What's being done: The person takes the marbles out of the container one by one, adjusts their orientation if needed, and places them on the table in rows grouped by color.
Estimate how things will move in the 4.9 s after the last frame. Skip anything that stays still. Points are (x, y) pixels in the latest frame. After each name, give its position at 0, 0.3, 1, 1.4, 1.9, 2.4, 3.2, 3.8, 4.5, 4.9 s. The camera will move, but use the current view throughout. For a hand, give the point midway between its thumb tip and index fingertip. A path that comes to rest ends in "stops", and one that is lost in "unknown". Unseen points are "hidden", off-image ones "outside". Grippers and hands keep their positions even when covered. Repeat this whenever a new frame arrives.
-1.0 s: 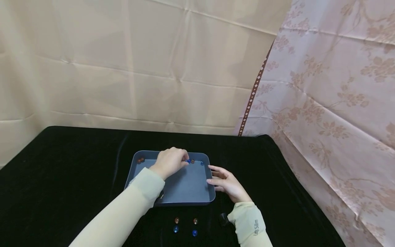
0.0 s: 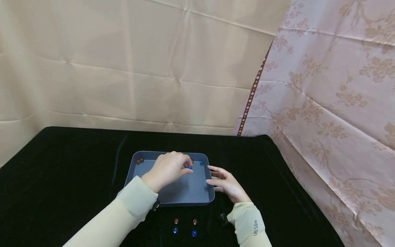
dark blue marble: (190, 167) (190, 171) (185, 179) (185, 186) (182, 194) (177, 204) (171, 212) (168, 215) (167, 216) (166, 220)
left hand: (193, 169) (192, 173) (189, 181) (188, 189) (186, 196) (181, 205) (174, 215) (173, 218) (169, 219) (168, 223)

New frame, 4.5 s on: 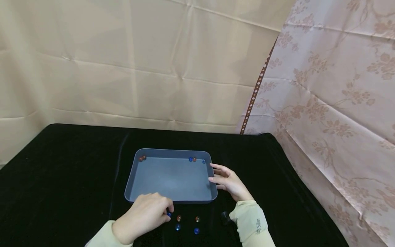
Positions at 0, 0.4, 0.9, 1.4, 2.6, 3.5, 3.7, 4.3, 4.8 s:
dark blue marble: (169, 214) (169, 217) (168, 222) (166, 225) stops
left hand: (171, 217) (170, 221) (170, 225) (167, 229) (165, 228) (158, 226) (155, 217) (163, 192) (171, 177)

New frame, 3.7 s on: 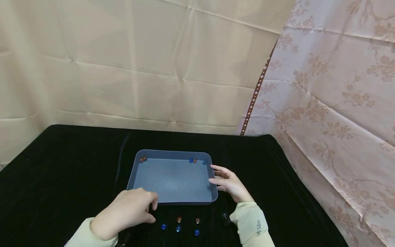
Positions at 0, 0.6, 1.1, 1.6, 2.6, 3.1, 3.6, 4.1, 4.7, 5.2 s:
left hand: (155, 218) (164, 193) (171, 178) (177, 167) (187, 159) (190, 159) (191, 158) (192, 160) (193, 162) (194, 164)

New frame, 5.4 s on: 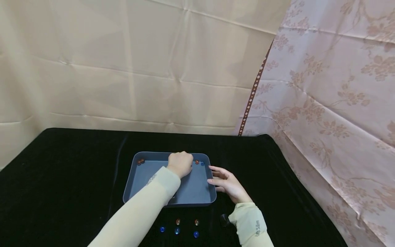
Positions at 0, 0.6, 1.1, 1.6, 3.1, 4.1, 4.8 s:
dark blue marble: hidden hidden (189, 163) (187, 160) (191, 163) (178, 184) (166, 206)
left hand: (191, 165) (189, 168) (191, 165) (190, 161) (193, 165) (180, 188) (168, 209)

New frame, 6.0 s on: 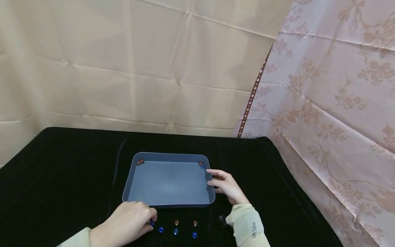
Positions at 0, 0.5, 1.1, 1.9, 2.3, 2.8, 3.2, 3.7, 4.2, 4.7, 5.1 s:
left hand: (155, 228) (155, 230) (153, 230) (153, 229) (155, 221) (165, 205) (172, 198) (175, 185) (180, 174) (187, 164) (193, 161)

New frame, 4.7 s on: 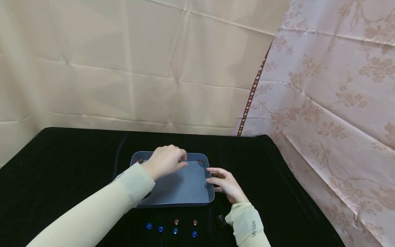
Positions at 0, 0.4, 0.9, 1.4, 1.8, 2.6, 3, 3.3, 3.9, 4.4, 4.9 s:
light blue marble: (201, 165) (201, 165) (201, 165) (201, 165) hidden hidden hidden hidden (195, 159) (192, 157) (190, 158)
left hand: (187, 164) (193, 160) (198, 160) (201, 162) (203, 163) (204, 166) (203, 167) (200, 167) (197, 160) (193, 159) (192, 159)

